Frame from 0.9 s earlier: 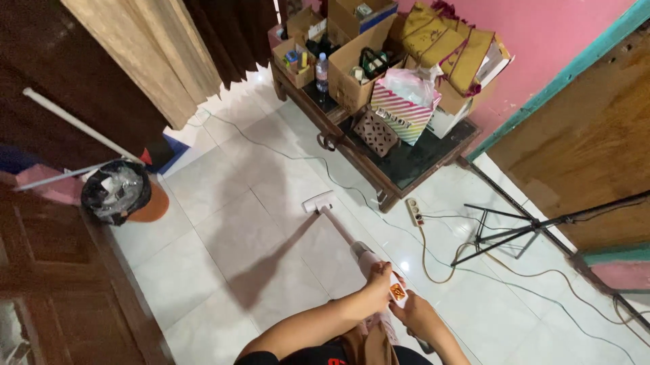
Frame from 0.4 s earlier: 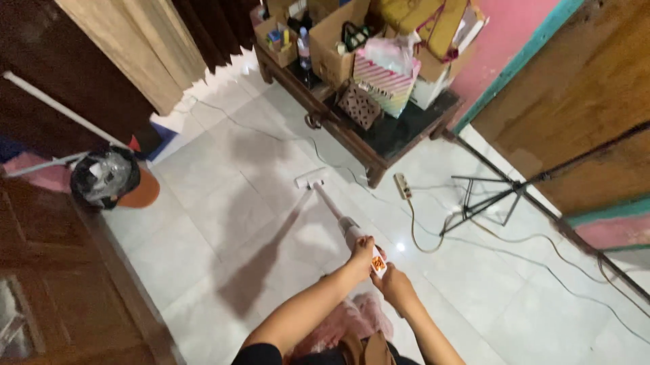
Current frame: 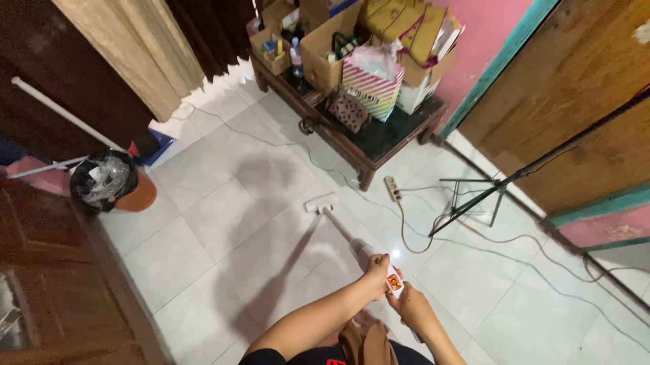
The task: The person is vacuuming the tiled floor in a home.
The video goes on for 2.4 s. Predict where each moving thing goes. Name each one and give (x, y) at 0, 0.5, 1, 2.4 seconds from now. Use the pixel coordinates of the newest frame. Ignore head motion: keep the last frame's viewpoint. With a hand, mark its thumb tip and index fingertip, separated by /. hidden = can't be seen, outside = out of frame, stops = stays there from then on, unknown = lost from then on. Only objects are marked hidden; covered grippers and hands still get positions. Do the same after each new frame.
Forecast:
white stick vacuum cleaner: (363, 252) (406, 264) (421, 260) (420, 278)
left hand: (388, 254)/(389, 257) (431, 258)/(430, 263) (447, 262)/(445, 266) (449, 283)/(446, 285)
right hand: (386, 294)/(400, 292) (436, 306)/(447, 308) (449, 302)/(462, 304) (451, 327)/(457, 324)

